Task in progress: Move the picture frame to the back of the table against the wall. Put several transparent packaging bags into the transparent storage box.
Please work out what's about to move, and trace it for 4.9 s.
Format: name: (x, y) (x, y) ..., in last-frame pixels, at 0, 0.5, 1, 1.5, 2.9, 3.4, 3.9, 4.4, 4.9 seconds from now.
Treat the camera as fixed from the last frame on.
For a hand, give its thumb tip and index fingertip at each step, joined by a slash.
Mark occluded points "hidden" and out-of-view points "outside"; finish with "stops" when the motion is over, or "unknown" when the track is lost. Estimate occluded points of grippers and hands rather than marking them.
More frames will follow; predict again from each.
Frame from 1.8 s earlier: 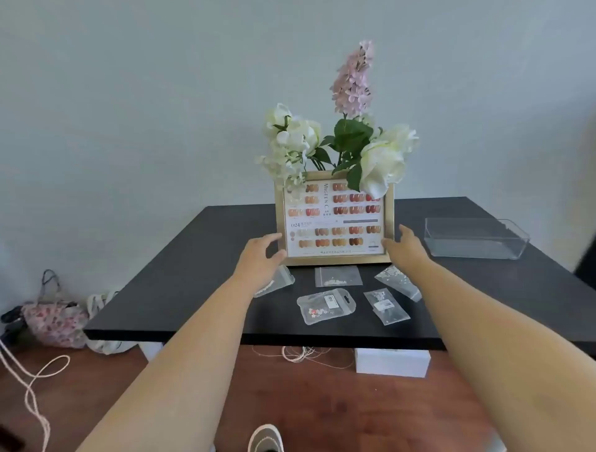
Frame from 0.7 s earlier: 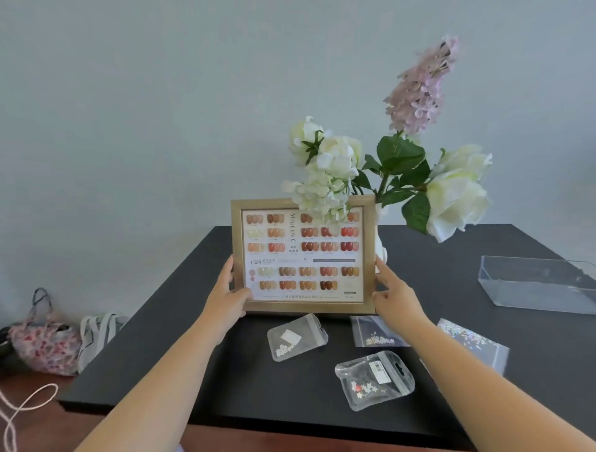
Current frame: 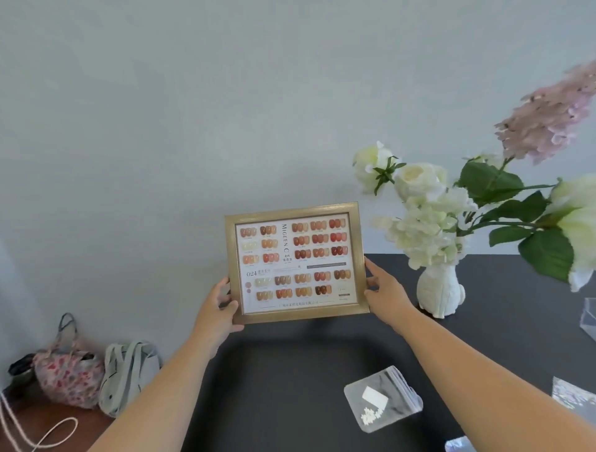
wooden picture frame with nail color chart: (296, 263) (298, 236) (306, 223) (303, 230) stops
clear zip pouch with white pieces and label: (382, 399) (382, 399) (382, 399) (382, 399) (382, 399) (382, 399) (376, 396) (447, 356) outside
small clear zip bag with white beads: (458, 445) (458, 445) (458, 445) (458, 445) (458, 445) (458, 445) (491, 395) (528, 362) outside
left hand: (240, 300)/(229, 278) (250, 265)/(241, 244) (267, 242)/(256, 222) (263, 253)/(254, 231) (313, 281)/(317, 263) (347, 327)/(354, 326) (400, 397)/(385, 368) (450, 342)/(471, 343) outside
right hand: (365, 291)/(358, 256) (351, 260)/(356, 235) (348, 241)/(354, 226) (346, 251)/(351, 231) (366, 283)/(368, 285) (391, 314)/(382, 310) (469, 383)/(448, 361) (542, 362)/(543, 358) outside

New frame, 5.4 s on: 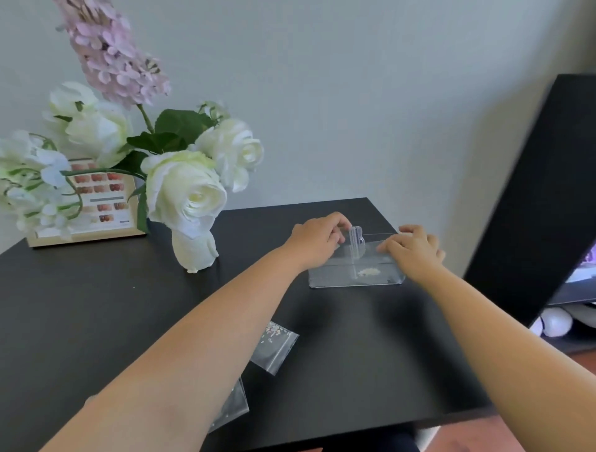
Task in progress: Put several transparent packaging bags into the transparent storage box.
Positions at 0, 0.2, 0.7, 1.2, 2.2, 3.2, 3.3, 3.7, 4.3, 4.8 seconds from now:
clear zip pouch with white pieces and label: (345, 246) (331, 271) (331, 271) (331, 271) (331, 271) (331, 271) (331, 271) hidden hidden hidden
clear zip pouch with red and white charms: (151, 400) (151, 400) (151, 400) (151, 400) (151, 400) hidden hidden hidden (131, 405) (191, 386)
narrow clear bag with rhinestones and label: (233, 404) (233, 404) (233, 404) (221, 394) (230, 340) (340, 244) (338, 265) (338, 265) hidden hidden
clear zip bag with silver sequins: (275, 346) (275, 346) (275, 346) (267, 331) (292, 327) (370, 251) (369, 266) (369, 266) hidden hidden
left hand: (333, 231)/(348, 230) (331, 239)/(341, 229) (274, 287)/(274, 284) (213, 398)/(232, 354) (234, 341)/(239, 336) (322, 241)/(336, 235) (322, 246)/(336, 237) (310, 251)/(320, 233) (159, 409)/(179, 358) (202, 371)/(203, 352)
right hand: (387, 245)/(375, 251) (391, 246)/(389, 233) (339, 270)/(329, 272) (268, 356)/(281, 319) (296, 334)/(308, 323) (382, 247)/(372, 247) (385, 243)/(371, 233) (377, 240)/(366, 230) (351, 259)/(342, 258) (351, 260)/(346, 265)

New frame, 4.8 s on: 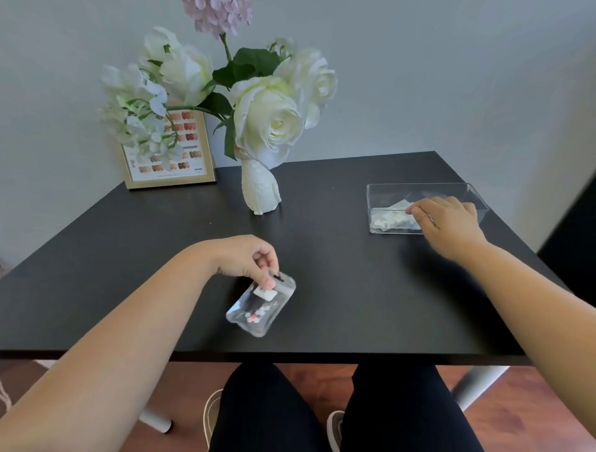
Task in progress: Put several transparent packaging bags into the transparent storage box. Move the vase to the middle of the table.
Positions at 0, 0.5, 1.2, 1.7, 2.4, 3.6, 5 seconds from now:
clear zip pouch with red and white charms: (262, 304) (379, 211) (425, 213) (419, 218) hidden hidden hidden
white cat-shaped vase: (261, 186) (261, 186) (261, 186) (261, 186) (261, 186) (256, 175) (266, 153)
bunch of white and pink flowers: (222, 93) (222, 93) (222, 93) (222, 93) (222, 93) (254, 95) (273, 82)
left hand: (273, 291)/(273, 277) (363, 195)/(363, 191) (429, 192)/(433, 201) (389, 200)/(386, 184) (324, 219)/(324, 201) (250, 195)/(245, 181) (262, 173)/(255, 150)
right hand: (418, 206)/(411, 214) (438, 212)/(427, 205) (471, 206)/(478, 177) (477, 207)/(475, 184) (419, 217)/(407, 206) (276, 197)/(276, 192) (278, 185)/(281, 159)

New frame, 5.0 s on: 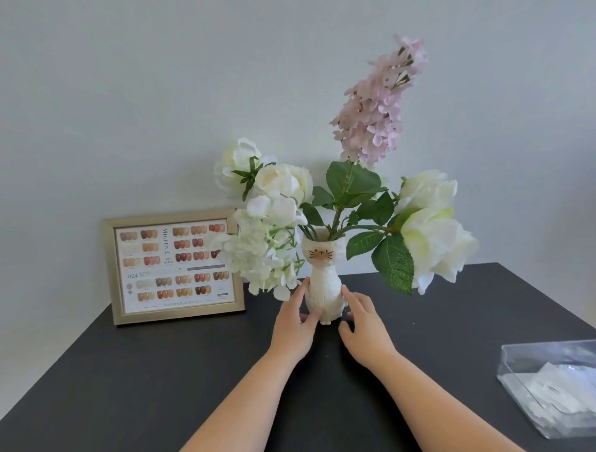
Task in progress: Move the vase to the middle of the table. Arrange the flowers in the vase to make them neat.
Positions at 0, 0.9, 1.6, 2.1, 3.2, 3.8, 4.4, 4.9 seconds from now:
white cat-shaped vase: (324, 280) (330, 295) stops
bunch of white and pink flowers: (345, 200) (338, 173) (331, 195) (324, 191) (317, 200) (316, 200) (316, 200) (322, 202)
left hand: (320, 308)/(309, 275) (307, 197)/(295, 169) (277, 207)/(282, 198) (340, 245)/(346, 215) (291, 175)/(283, 154) (249, 170)/(256, 178) (258, 193)/(252, 188) (262, 218)/(261, 221)
right hand: (340, 322)/(341, 286) (366, 210)/(373, 168) (407, 212)/(407, 188) (386, 194)/(379, 178) (364, 161)/(359, 150) (340, 160)/(335, 149) (323, 167)/(333, 176) (325, 167)/(335, 173)

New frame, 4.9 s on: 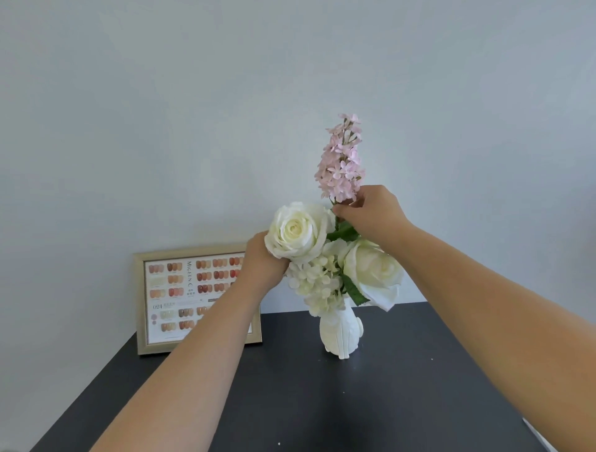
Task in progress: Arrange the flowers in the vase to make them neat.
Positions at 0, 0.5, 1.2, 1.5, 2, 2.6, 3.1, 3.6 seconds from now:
bunch of white and pink flowers: (335, 238) (337, 238) (341, 242) stops
left hand: (280, 252)/(279, 256) (289, 268)/(292, 270) (309, 232)/(316, 220) (312, 228)/(311, 217) (313, 229)/(313, 218) (305, 232)/(299, 213) (320, 236)/(316, 221) (301, 236)/(293, 217)
right hand: (337, 206)/(347, 212) (337, 211)/(347, 216) (346, 224)/(359, 218) (343, 223)/(356, 218) (339, 234)/(356, 226) (382, 215)/(370, 210) (369, 231)/(374, 236) (395, 232)/(385, 227)

